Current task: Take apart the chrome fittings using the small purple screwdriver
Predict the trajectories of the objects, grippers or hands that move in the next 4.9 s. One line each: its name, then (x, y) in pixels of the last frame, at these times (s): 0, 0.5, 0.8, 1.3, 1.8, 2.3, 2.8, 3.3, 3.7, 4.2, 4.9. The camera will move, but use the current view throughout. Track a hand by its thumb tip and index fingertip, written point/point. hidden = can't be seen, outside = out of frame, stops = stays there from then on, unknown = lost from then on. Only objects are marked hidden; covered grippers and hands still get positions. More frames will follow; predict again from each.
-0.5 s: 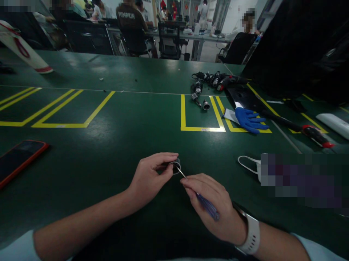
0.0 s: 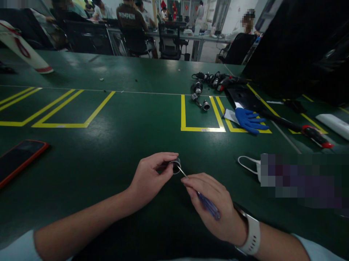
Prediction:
small purple screwdriver: (201, 196) (194, 191) (194, 187) (185, 174) (183, 171) (184, 171) (225, 175) (219, 192) (204, 186) (203, 175) (198, 174)
chrome fitting: (176, 165) (177, 128) (200, 120) (216, 116) (216, 116) (223, 114) (164, 150) (171, 162) (171, 163) (169, 163) (166, 159)
left hand: (173, 165)/(180, 159) (180, 131)/(179, 121) (202, 122)/(201, 111) (211, 109)/(207, 104) (218, 114)/(221, 104) (220, 120)/(225, 115) (174, 154)/(170, 145) (183, 167)/(175, 167) (182, 167)/(175, 168) (179, 165)/(173, 166) (176, 163)/(171, 164)
right hand: (191, 194)/(180, 185) (187, 191)/(175, 185) (194, 189)/(179, 182) (193, 196)/(181, 188) (191, 195)/(181, 188) (192, 196)/(182, 188) (213, 168)/(209, 183) (208, 189)/(201, 190) (189, 178)/(187, 190) (190, 167)/(186, 176) (185, 172)/(184, 172)

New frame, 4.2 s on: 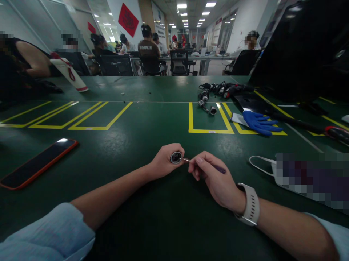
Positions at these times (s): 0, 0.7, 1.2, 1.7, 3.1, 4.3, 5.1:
small purple screwdriver: (209, 165) (204, 165) stops
right hand: (196, 158)/(193, 166) (192, 163)/(190, 164) (190, 165)/(188, 168) (191, 164)/(190, 166) (194, 162)/(190, 168) stops

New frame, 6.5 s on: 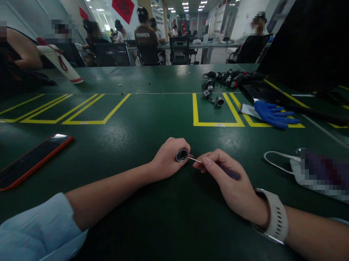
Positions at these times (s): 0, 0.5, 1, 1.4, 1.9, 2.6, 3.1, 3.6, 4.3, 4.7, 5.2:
chrome fitting: (182, 154) (180, 151) (182, 156) (182, 154) (183, 156) (182, 154) (183, 156) (178, 150) (171, 140) (194, 122) (217, 115)
left hand: (189, 156)/(186, 157) (190, 154)/(185, 155) (190, 158)/(186, 158) (190, 157)/(186, 158) (190, 159)/(187, 160) (189, 156)/(186, 156) (189, 156)/(186, 158) (192, 153)/(185, 154) (186, 142)/(179, 139) (200, 127)/(197, 119) (222, 121)/(221, 114)
right hand: (204, 160)/(199, 166) (207, 155)/(203, 161) (203, 161)/(200, 165) (206, 156)/(202, 162) (204, 156)/(202, 164) (206, 154)/(204, 162) (204, 156)/(202, 163) (208, 155)/(203, 159) (208, 160)/(203, 155) (203, 168)/(197, 165) (203, 166)/(197, 164)

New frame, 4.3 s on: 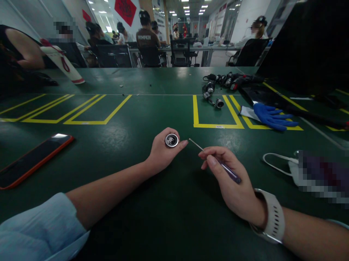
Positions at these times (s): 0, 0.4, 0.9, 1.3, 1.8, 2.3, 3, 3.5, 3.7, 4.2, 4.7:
small purple screwdriver: (221, 165) (216, 170) (216, 171) (217, 170) (217, 166) (216, 165) (219, 165) (210, 170) (208, 173) (208, 172) (215, 167)
chrome fitting: (172, 141) (194, 124) (217, 117) stops
chrome fitting: (219, 104) (219, 104) (219, 104) (219, 104) (219, 104) (220, 100) (173, 147) (178, 165) (178, 165) (177, 167) (166, 157)
left hand: (186, 143)/(180, 140) (200, 128)/(197, 120) (222, 123)/(221, 116) (223, 111)/(218, 107) (215, 98)/(215, 94) (221, 102)/(222, 99) (173, 145)/(173, 137) (179, 173)/(182, 160) (178, 173)/(183, 162) (173, 174)/(183, 167) (168, 156)/(167, 147)
right hand: (208, 161)/(203, 156) (204, 168)/(198, 165) (204, 166)/(197, 164) (205, 166)/(199, 162) (206, 164)/(201, 156) (205, 164)/(201, 156) (207, 160)/(202, 154) (196, 171)/(191, 163) (197, 174)/(190, 165) (198, 171)/(190, 166) (199, 166)/(197, 176)

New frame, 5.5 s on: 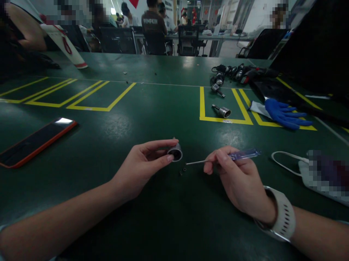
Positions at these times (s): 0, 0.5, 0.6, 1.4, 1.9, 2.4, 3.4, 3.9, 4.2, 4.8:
small purple screwdriver: (230, 157) (218, 194) (216, 196) (212, 207) (213, 208) (214, 210) (224, 177) (223, 174) (230, 172) (215, 206)
chrome fitting: (175, 152) (175, 156) (176, 158) (177, 162) (178, 162) (178, 163) (174, 155) (174, 156) (174, 154) (177, 160)
left hand: (176, 158)/(178, 143) (178, 164)/(179, 147) (178, 165)/(180, 149) (179, 166)/(183, 154) (179, 166)/(184, 155) (178, 165)/(186, 157) (176, 159)/(180, 146) (177, 160)/(181, 147) (176, 160)/(180, 145) (181, 165)/(185, 153)
right hand: (216, 155)/(209, 163) (197, 190)/(186, 182) (196, 191)/(185, 184) (193, 195)/(183, 193) (192, 196)/(184, 190) (192, 197)/(184, 192) (205, 174)/(200, 183) (204, 169)/(204, 186) (209, 170)/(203, 181) (195, 192)/(187, 191)

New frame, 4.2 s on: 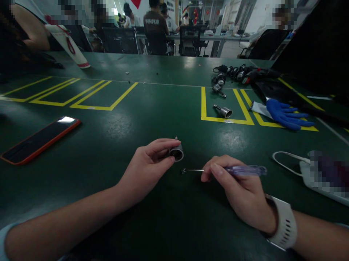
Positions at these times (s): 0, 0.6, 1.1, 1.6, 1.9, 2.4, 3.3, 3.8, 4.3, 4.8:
small purple screwdriver: (232, 170) (216, 202) (212, 216) (221, 193) (214, 183) (211, 187) (215, 188) (218, 192) (216, 198) (217, 204)
chrome fitting: (176, 152) (179, 158) (179, 161) (174, 156) (175, 155) (177, 161) (176, 150) (179, 153) (179, 160) (174, 154)
left hand: (179, 158)/(182, 144) (184, 163)/(187, 152) (184, 163)/(187, 156) (180, 158)/(180, 150) (181, 157)/(180, 147) (182, 164)/(183, 155) (181, 155)/(179, 142) (182, 158)/(183, 145) (183, 160)/(186, 152) (176, 151)/(179, 145)
right hand: (211, 168)/(205, 178) (197, 189)/(189, 188) (193, 195)/(188, 196) (200, 188)/(195, 195) (197, 181)/(194, 190) (194, 187)/(192, 195) (196, 187)/(188, 190) (198, 186)/(188, 180) (197, 189)/(186, 185) (197, 193)/(186, 189)

